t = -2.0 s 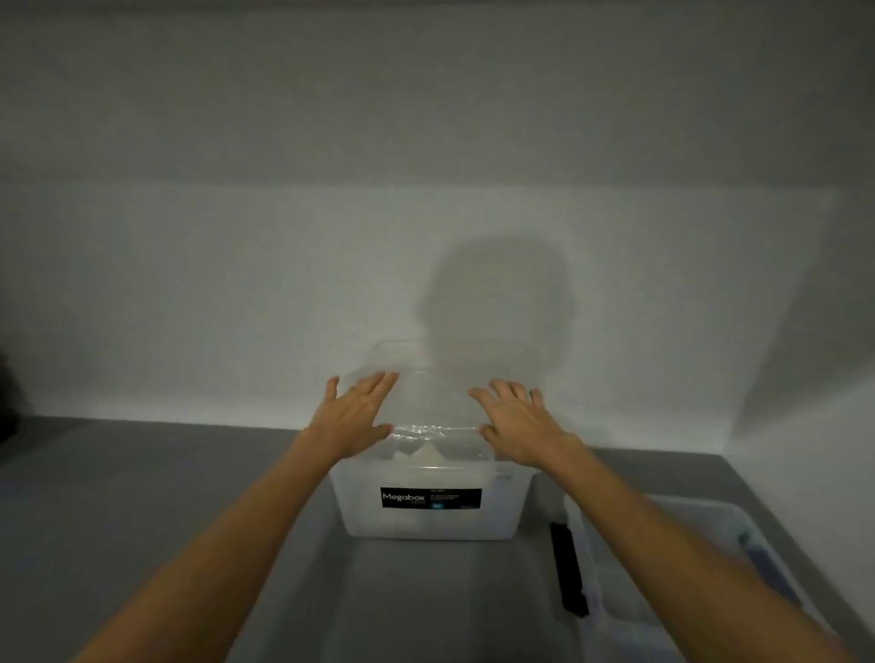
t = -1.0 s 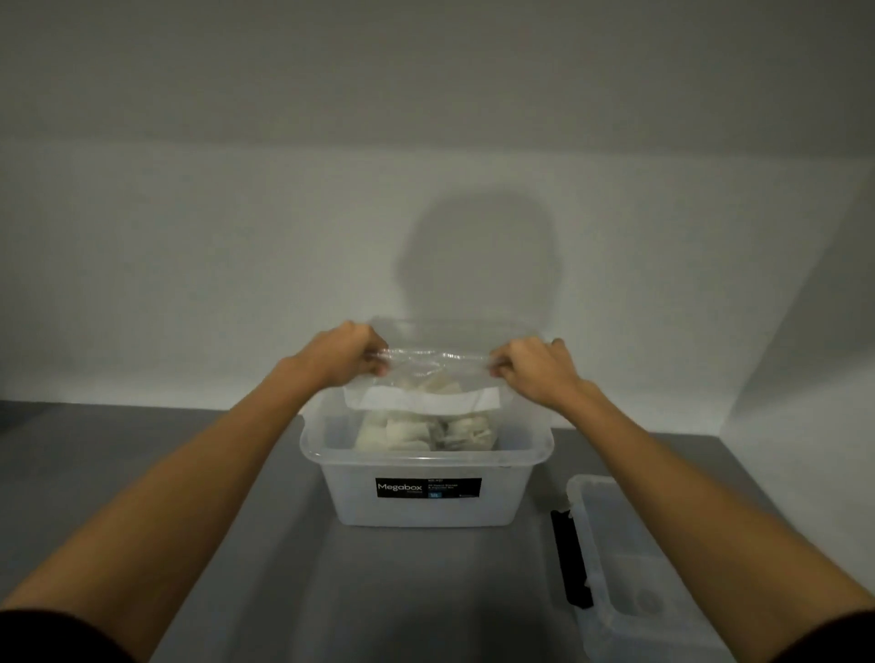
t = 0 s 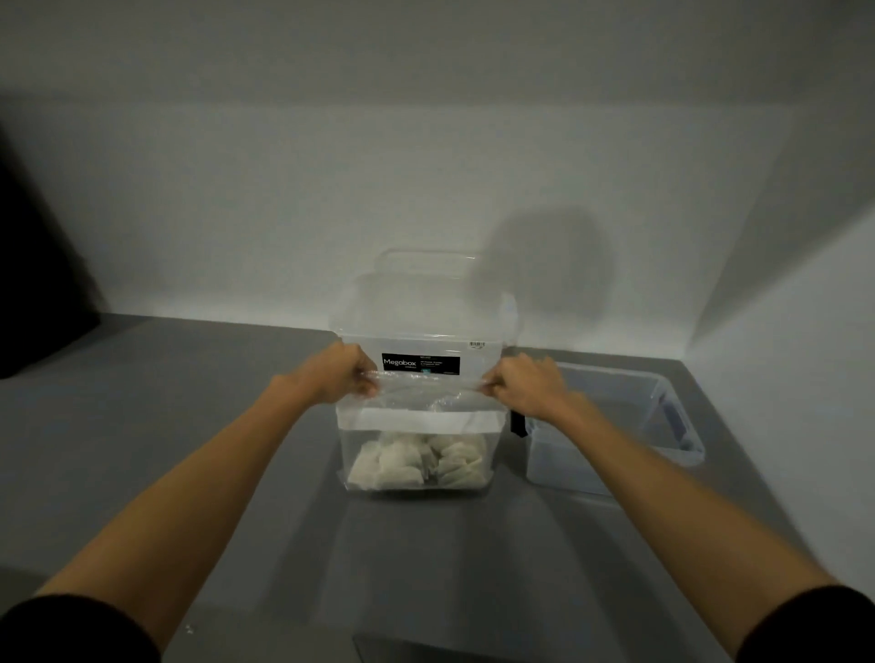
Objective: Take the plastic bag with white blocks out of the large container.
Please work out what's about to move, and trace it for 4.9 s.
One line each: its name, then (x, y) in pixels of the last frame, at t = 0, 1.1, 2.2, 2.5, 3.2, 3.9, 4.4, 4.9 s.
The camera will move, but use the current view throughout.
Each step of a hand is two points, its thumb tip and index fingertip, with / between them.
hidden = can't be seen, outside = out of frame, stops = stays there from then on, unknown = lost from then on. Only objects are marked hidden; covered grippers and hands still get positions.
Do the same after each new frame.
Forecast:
clear plastic zip bag: (420, 437) (415, 439) (397, 407) (394, 415) (386, 417) (400, 428) (402, 429) (409, 437)
left hand: (370, 394)/(361, 396) (418, 386)/(413, 387) (391, 357)/(387, 353) (392, 360)/(391, 360) (401, 356)/(400, 362) (395, 389)/(416, 326) (392, 389)/(401, 365) (376, 448)/(391, 397)
right hand: (485, 383)/(478, 385) (451, 390)/(455, 392) (401, 342)/(398, 344) (388, 356)/(393, 351) (397, 342)/(405, 348) (435, 427)/(433, 376) (460, 418)/(443, 384) (465, 424)/(453, 421)

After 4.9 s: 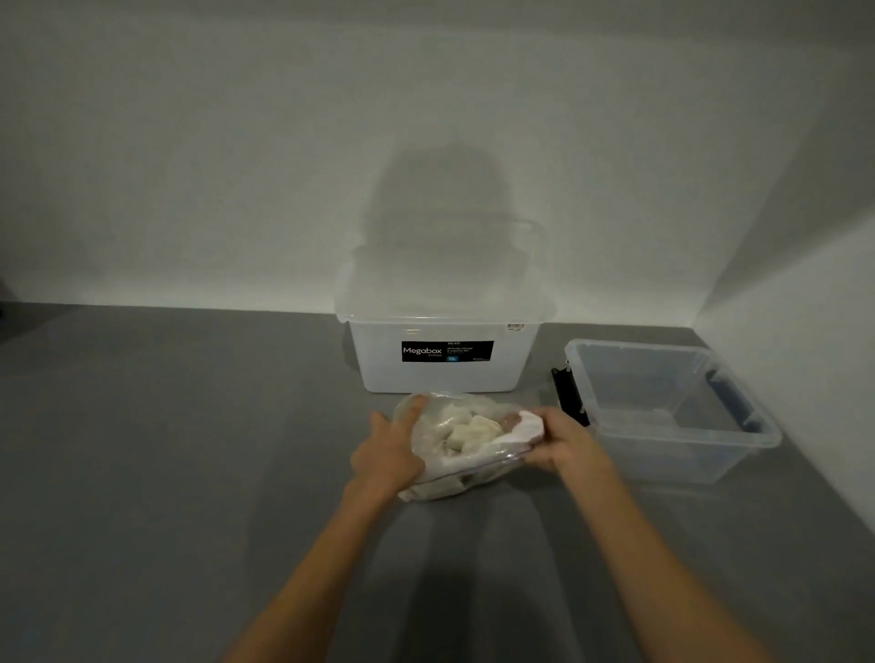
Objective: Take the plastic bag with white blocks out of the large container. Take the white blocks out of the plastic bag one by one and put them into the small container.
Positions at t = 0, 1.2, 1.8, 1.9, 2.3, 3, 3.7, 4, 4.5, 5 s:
white tea bag block: hidden hidden hidden hidden hidden (494, 403) (454, 391) (437, 397) (435, 380) (619, 344)
white tea bag block: hidden hidden hidden hidden hidden hidden hidden hidden (500, 383) (681, 345)
left hand: (412, 457)/(422, 395) (424, 485)/(421, 396) (423, 477)/(432, 426) (428, 470)/(436, 423) (433, 405)/(442, 390) (487, 407)/(490, 388) (460, 378)/(470, 378) (438, 404)/(443, 394) (436, 370)/(436, 377) (623, 320)/(625, 321)
right hand: (515, 421)/(503, 420) (510, 453)/(484, 392) (519, 463)/(486, 415) (519, 457)/(491, 414) (494, 431)/(494, 427) (491, 376)/(490, 383) (467, 369)/(460, 369) (480, 415)/(463, 404) (515, 374)/(511, 372) (689, 320)/(682, 322)

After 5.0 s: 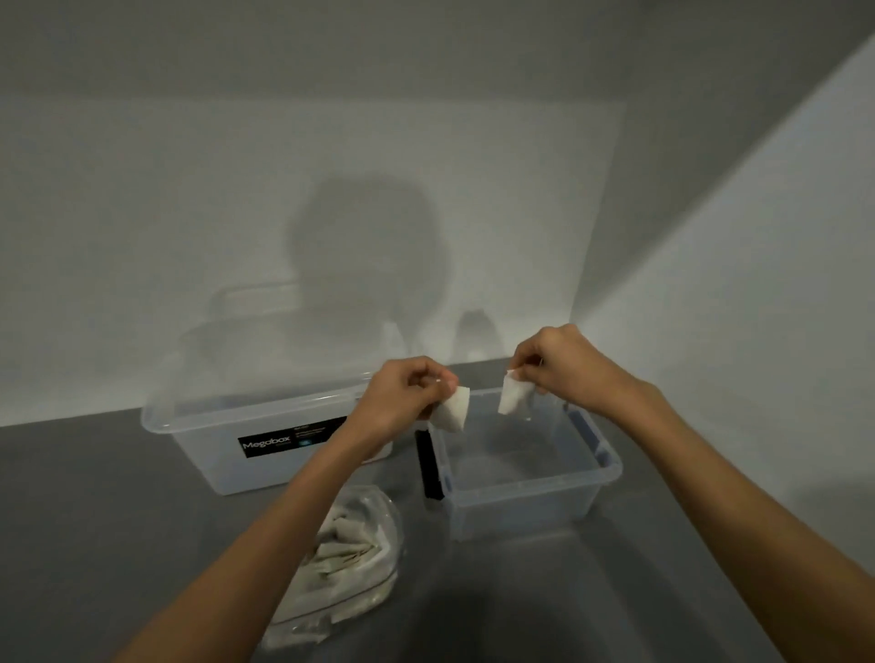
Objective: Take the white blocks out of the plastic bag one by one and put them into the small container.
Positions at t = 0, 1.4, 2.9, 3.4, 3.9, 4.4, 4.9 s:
white tea bag block: (451, 409) (472, 458) (454, 447) stops
white tea bag block: (515, 395) (491, 456) (477, 449) stops
white tea bag block: hidden hidden hidden hidden hidden (311, 496) (283, 492)
left hand: (450, 384)/(454, 383) (458, 429)/(458, 428) (431, 403)/(429, 412) (382, 406)/(378, 408) (296, 494)/(301, 499) (297, 484)/(304, 485) (297, 484)/(299, 486)
right hand: (515, 371)/(511, 373) (503, 436)/(496, 440) (492, 421)/(485, 420) (441, 375)/(442, 386) (328, 495)/(320, 501) (328, 477)/(321, 481) (317, 485)/(310, 487)

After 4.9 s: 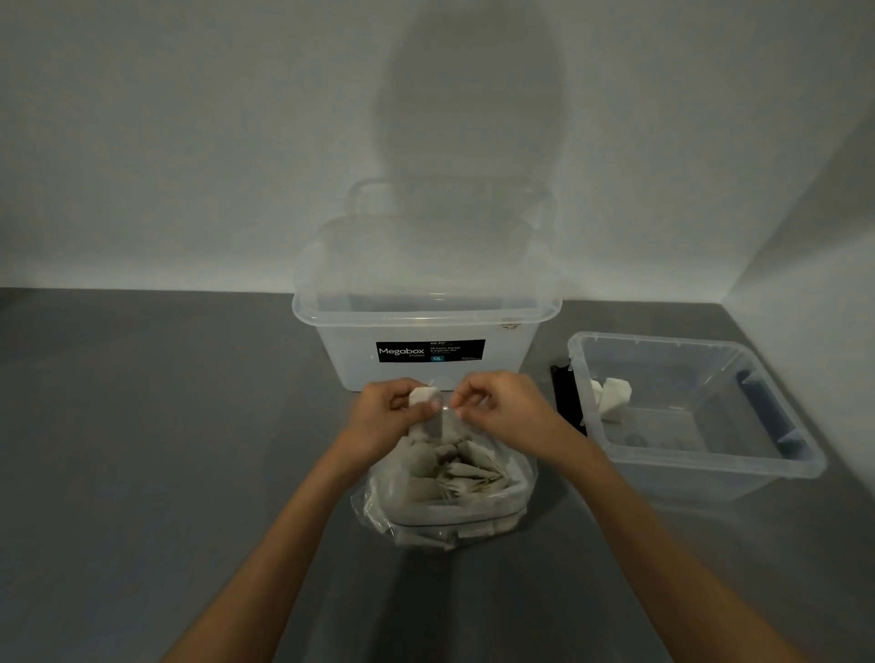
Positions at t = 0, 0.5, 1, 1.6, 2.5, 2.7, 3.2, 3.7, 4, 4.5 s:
white tea bag block: (424, 407) (419, 419) (481, 431) (575, 393) (648, 407) (641, 408) (636, 403) stops
white tea bag block: hidden (477, 427) (503, 395) (580, 343) (678, 404) (665, 409) (658, 404) stops
left hand: (439, 403)/(438, 405) (420, 392)/(426, 380) (491, 404)/(490, 405) (565, 365)/(568, 364) (646, 385)/(648, 383) (632, 385)/(639, 388) (631, 380)/(632, 374) (636, 381)/(633, 374) (631, 376)/(631, 369) (638, 356)/(631, 356)
right hand: (459, 409)/(452, 409) (483, 403)/(479, 409) (482, 365)/(484, 360) (605, 326)/(599, 322) (703, 372)/(683, 373) (690, 383)/(672, 379) (677, 375)/(663, 371) (684, 376)/(670, 370) (682, 375)/(668, 372) (699, 360)/(687, 358)

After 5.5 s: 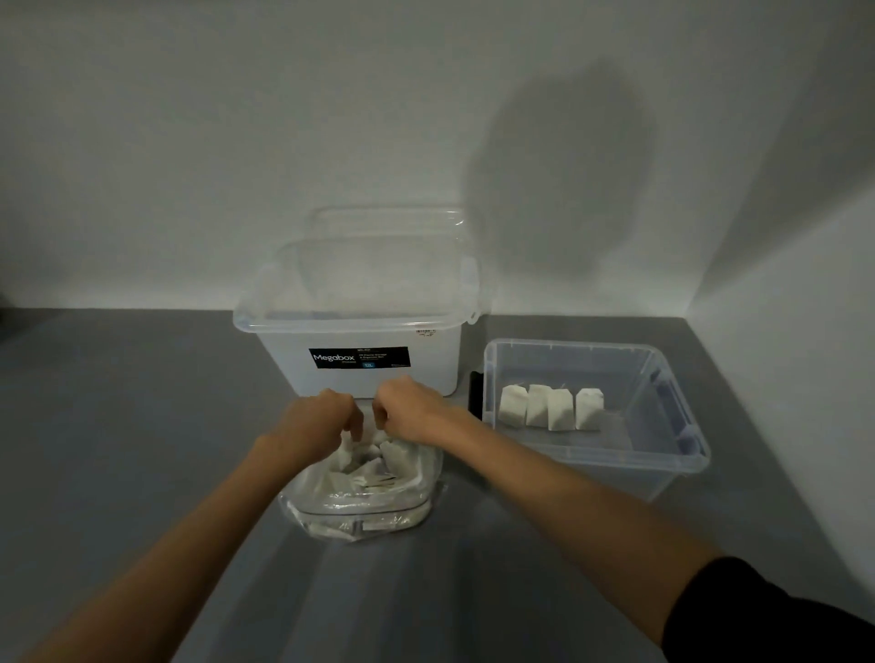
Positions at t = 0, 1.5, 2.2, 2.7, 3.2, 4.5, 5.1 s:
white tea bag block: hidden (362, 409) (370, 381) (396, 391) (420, 385) (609, 371) (619, 419)
white tea bag block: hidden hidden hidden hidden hidden (552, 370) (565, 401)
left hand: (330, 425)/(359, 434) (358, 383)/(361, 387) (366, 390)/(364, 365) (368, 412)/(378, 396) (375, 442)/(380, 440) (535, 360)/(541, 353) (554, 387)/(563, 383)
right hand: (390, 414)/(384, 419) (372, 391)/(370, 390) (400, 356)/(390, 349) (393, 367)/(392, 365) (419, 368)/(416, 368) (617, 345)/(607, 349) (625, 380)/(607, 372)

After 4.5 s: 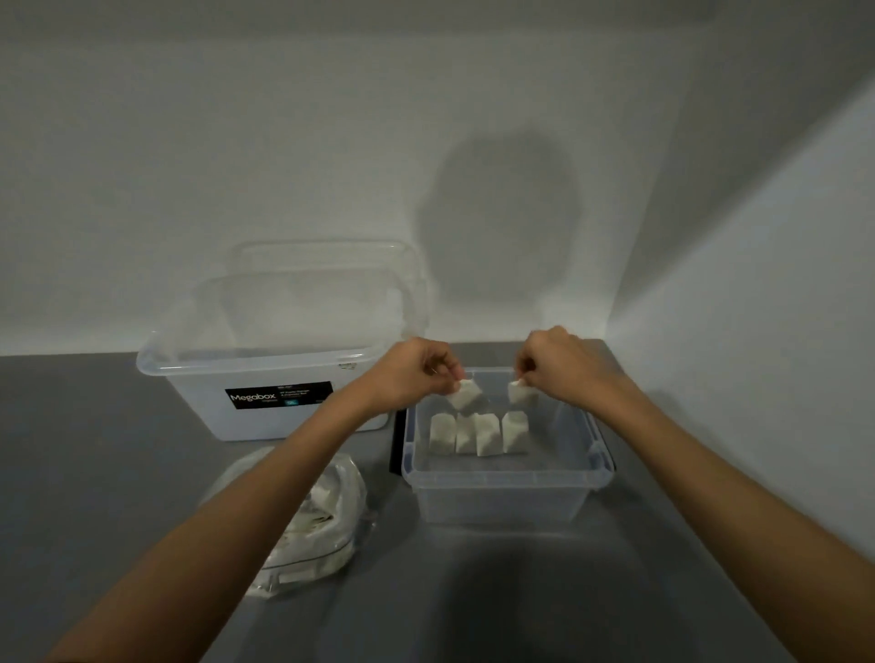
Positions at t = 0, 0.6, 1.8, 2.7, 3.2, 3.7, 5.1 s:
white tea bag block: (522, 394) (541, 441) hidden hidden (538, 415) stops
white tea bag block: (466, 396) (485, 427) (546, 432) (541, 435) stops
left hand: (453, 388)/(459, 381) (477, 412)/(485, 408) (542, 419)/(543, 411) (414, 357)/(417, 354) (293, 466)/(296, 472) (287, 480)/(299, 479) (274, 410)/(280, 414)
right hand: (530, 369)/(522, 373) (545, 401)/(530, 394) (575, 375)/(576, 367) (480, 362)/(479, 356) (317, 461)/(324, 460) (317, 483)/(328, 484) (319, 397)/(304, 394)

